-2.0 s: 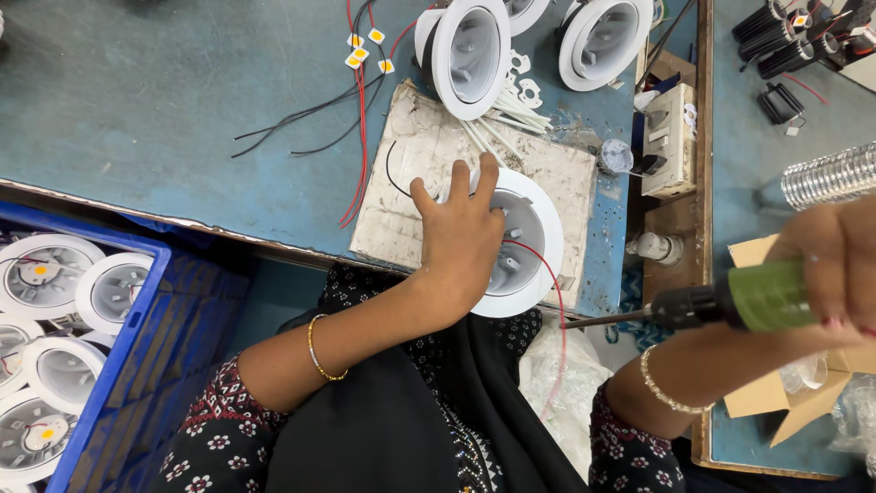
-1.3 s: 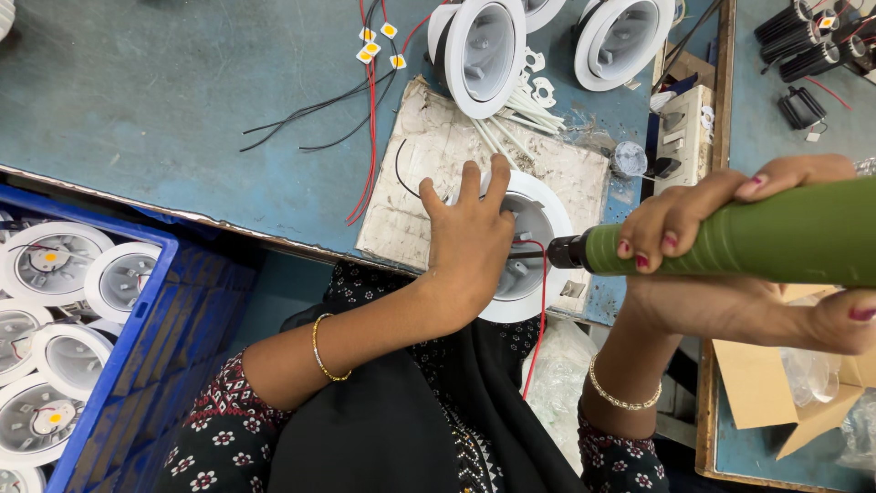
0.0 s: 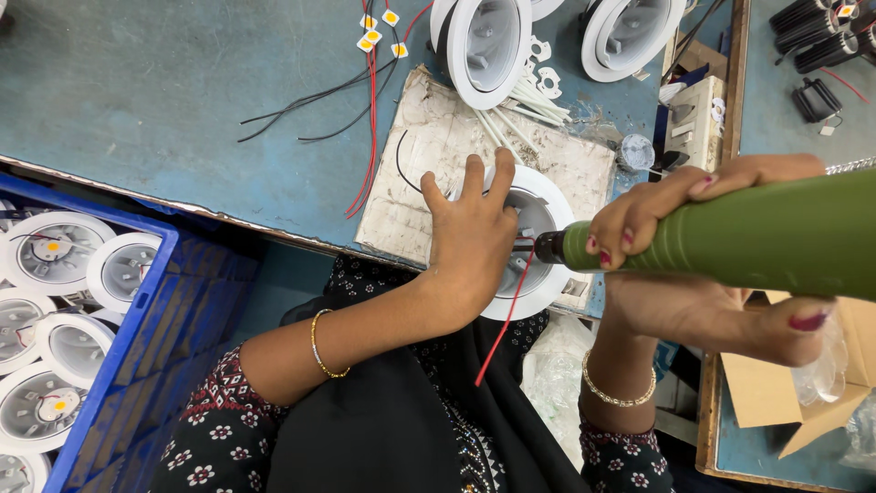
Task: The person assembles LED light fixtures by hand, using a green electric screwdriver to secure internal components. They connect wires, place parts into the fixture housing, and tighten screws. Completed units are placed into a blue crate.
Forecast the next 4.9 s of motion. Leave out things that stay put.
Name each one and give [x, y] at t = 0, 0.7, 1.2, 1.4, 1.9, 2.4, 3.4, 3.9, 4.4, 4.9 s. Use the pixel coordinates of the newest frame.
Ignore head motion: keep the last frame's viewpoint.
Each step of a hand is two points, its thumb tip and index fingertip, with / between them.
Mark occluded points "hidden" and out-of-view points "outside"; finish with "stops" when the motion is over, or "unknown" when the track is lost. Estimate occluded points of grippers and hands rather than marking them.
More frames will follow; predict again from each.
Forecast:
green electric screwdriver: [732, 236] [704, 251] [695, 260] [710, 237] [747, 216] [749, 243] [821, 308] [863, 110] stops
white round LED fixture with wires: [511, 242] [500, 247] [491, 249] [490, 250] [491, 256] [494, 257] [514, 252] [514, 252] [520, 218] [510, 219]
left hand: [493, 238]/[491, 229] [481, 241]/[478, 233] [473, 245]/[473, 235] [474, 249]/[476, 237] [398, 218]/[342, 167] [462, 277]/[426, 191] [439, 443]/[449, 343] outside unknown
right hand: [840, 343]/[689, 211] [769, 336]/[658, 223] [760, 355]/[665, 228] [780, 319]/[672, 210] [792, 295]/[681, 180] [771, 349]/[640, 203] outside/[851, 232] [648, 217]/[652, 190] [551, 223]/[553, 211] [537, 270]/[520, 257]

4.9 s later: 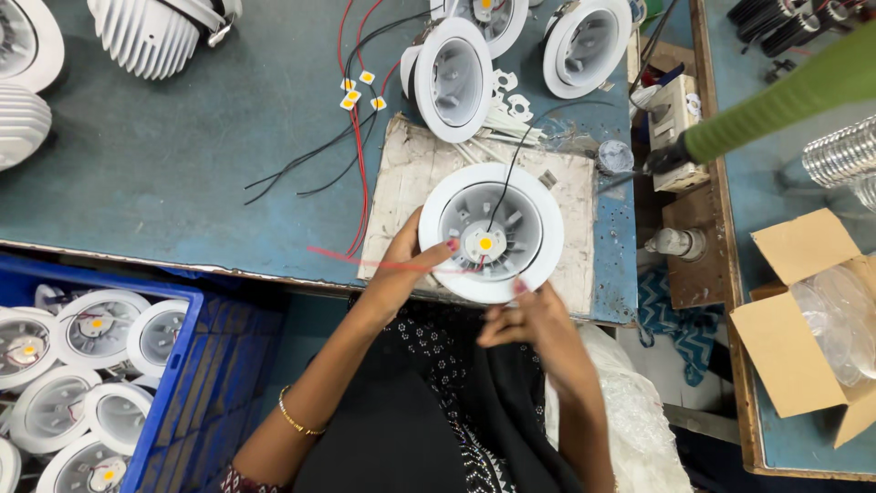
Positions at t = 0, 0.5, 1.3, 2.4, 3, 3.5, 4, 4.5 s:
white round LED fixture with wires: [490, 233] [495, 223] [497, 258] [499, 256] [502, 255] [500, 255] stops
left hand: [447, 243]/[450, 209] [456, 294]/[459, 222] [466, 290]/[464, 220] [464, 247]/[465, 201] [441, 226]/[461, 197] [463, 188]/[469, 192] [399, 39]/[396, 47] [435, 200]/[440, 192]
right hand: [527, 276]/[513, 267] [539, 237]/[524, 237] [531, 290]/[523, 274] [502, 267]/[510, 270] [491, 246]/[501, 256] [479, 261]/[487, 242] [457, 326]/[465, 284] [532, 248]/[518, 242]

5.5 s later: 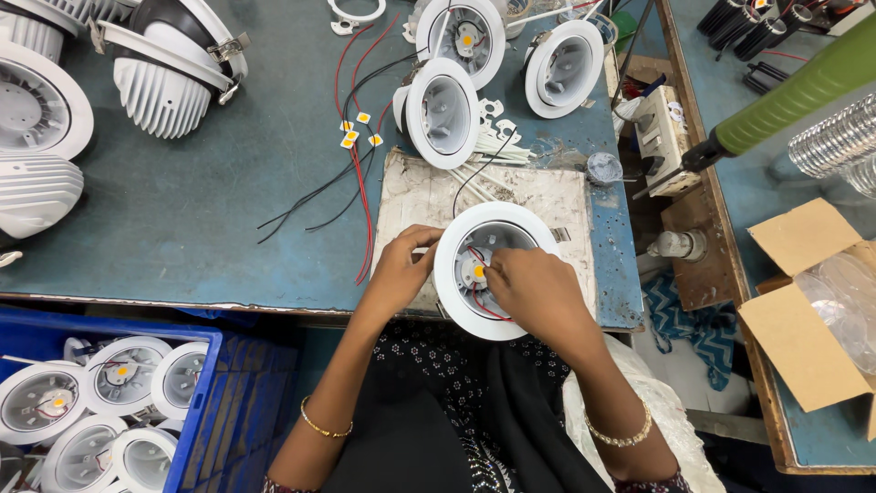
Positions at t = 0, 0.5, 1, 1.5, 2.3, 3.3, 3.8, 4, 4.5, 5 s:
white round LED fixture with wires: [495, 271] [496, 269] [492, 270] [492, 272] [482, 279] stops
left hand: [444, 245]/[451, 236] [451, 230]/[463, 229] [422, 184]/[426, 182] [407, 159]/[386, 145] [451, 280]/[452, 267] [457, 278]/[456, 271] [467, 267]/[466, 252] [465, 265]/[469, 251] [466, 268]/[469, 255] [469, 281]/[467, 269]
right hand: [488, 271]/[498, 276] [485, 272]/[499, 274] [489, 224]/[498, 208] [497, 221]/[513, 205] [491, 227]/[512, 217] [496, 229]/[513, 213] [504, 281]/[498, 276] [506, 284]/[494, 271] [501, 287]/[486, 267] [491, 285]/[489, 274]

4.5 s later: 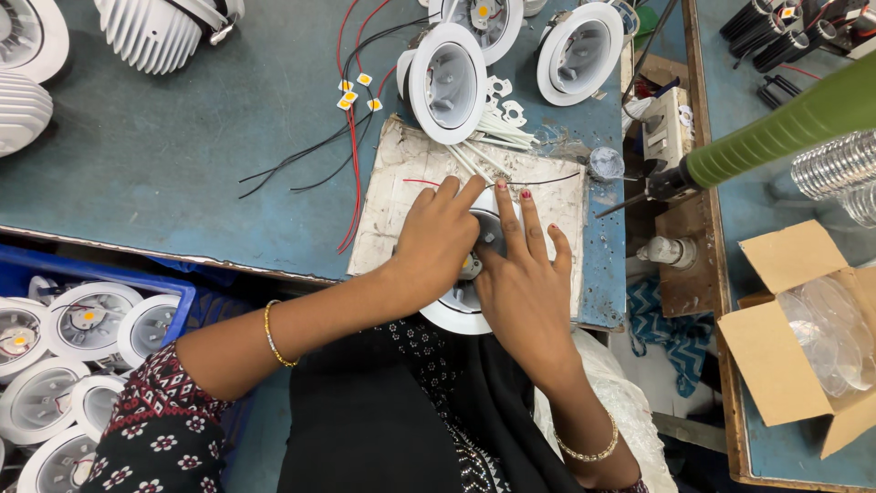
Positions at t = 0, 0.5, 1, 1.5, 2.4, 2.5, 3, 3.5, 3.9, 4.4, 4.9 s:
white round LED fixture with wires: [465, 262] [469, 263] [458, 265] [441, 254] [485, 262] stops
thin white wire sleeve: hidden hidden hidden hidden [547, 24] [539, 17] [585, 11] [586, 16] [594, 16] [599, 18] [553, 35]
left hand: [455, 249]/[460, 236] [457, 262]/[456, 250] [391, 192]/[401, 199] [427, 181]/[440, 189] [453, 96]/[464, 99] [464, 89]/[475, 92] [485, 92]/[482, 95] [472, 94]/[469, 95] [465, 97]/[462, 99] [465, 97]/[462, 100] [478, 104]/[471, 92]
right hand: [488, 272]/[475, 250] [478, 269]/[477, 258] [514, 137]/[517, 116] [506, 145]/[504, 142] [521, 70]/[528, 63] [515, 71]/[523, 62] [530, 64]/[534, 56] [534, 74]/[542, 57] [538, 74]/[543, 61] [534, 79]/[534, 66] [493, 93]/[494, 85]

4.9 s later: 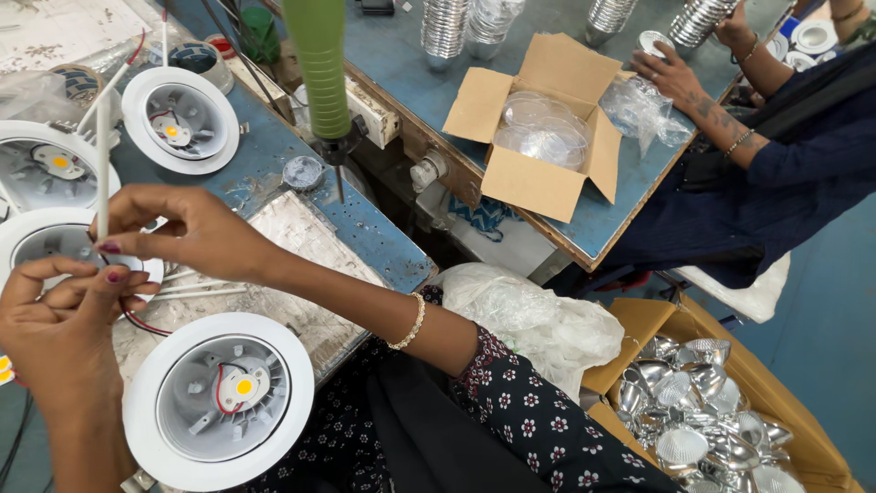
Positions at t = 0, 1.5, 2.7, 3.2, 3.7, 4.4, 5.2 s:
white round LED fixture with wires: [219, 401] [219, 401] [219, 401] [219, 401] [224, 403] [243, 388] [201, 404]
thin white wire sleeve: [104, 164] [246, 129] [230, 163] [223, 157] [231, 156] [194, 287] [165, 296]
left hand: [115, 269]/[94, 268] [180, 232]/[172, 235] [157, 259]/[185, 241] [180, 251]/[199, 240] [189, 277]/[227, 259] [223, 388]/[180, 357] [217, 386]/[183, 353]
right hand: [113, 250]/[109, 242] [202, 182]/[191, 169] [201, 213]/[196, 204] [197, 213]/[192, 207] [215, 222]/[209, 218] [244, 318]/[238, 320] [241, 262]/[240, 258]

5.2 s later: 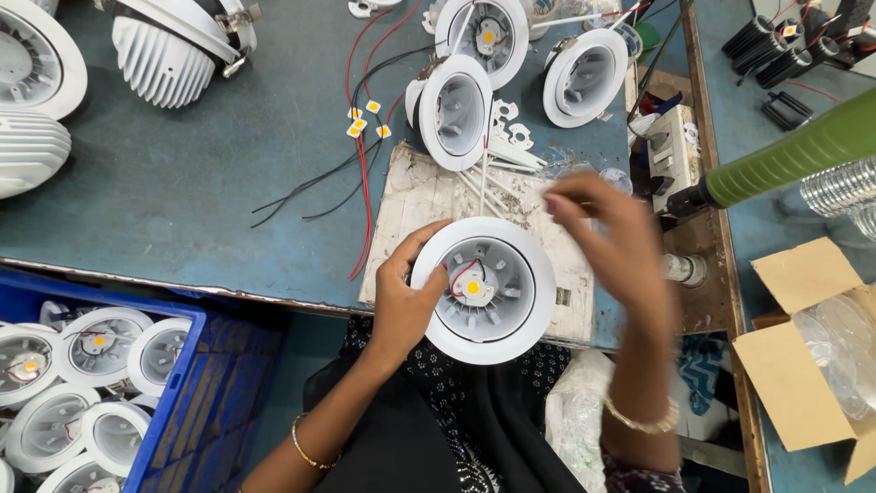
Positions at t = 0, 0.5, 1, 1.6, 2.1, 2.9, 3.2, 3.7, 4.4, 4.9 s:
thin white wire sleeve: [483, 182] [490, 184] [488, 185] [487, 181] [488, 182] [504, 187] [507, 187] [497, 186] [512, 182] [514, 189]
left hand: [444, 268]/[450, 226] [450, 268]/[455, 226] [475, 258]/[463, 192] outside outside [459, 284]/[456, 275] [456, 288]/[459, 273] [453, 281]/[456, 270] [460, 266]/[459, 263] [462, 281]/[455, 277]
right hand: [553, 212]/[549, 207] outside/[752, 484] [632, 364]/[714, 279] [525, 277]/[546, 241] [527, 277]/[544, 244] [529, 280]/[546, 252] [528, 282]/[546, 253] [551, 206]/[528, 189] [544, 147]/[536, 148] [539, 157]/[526, 163]

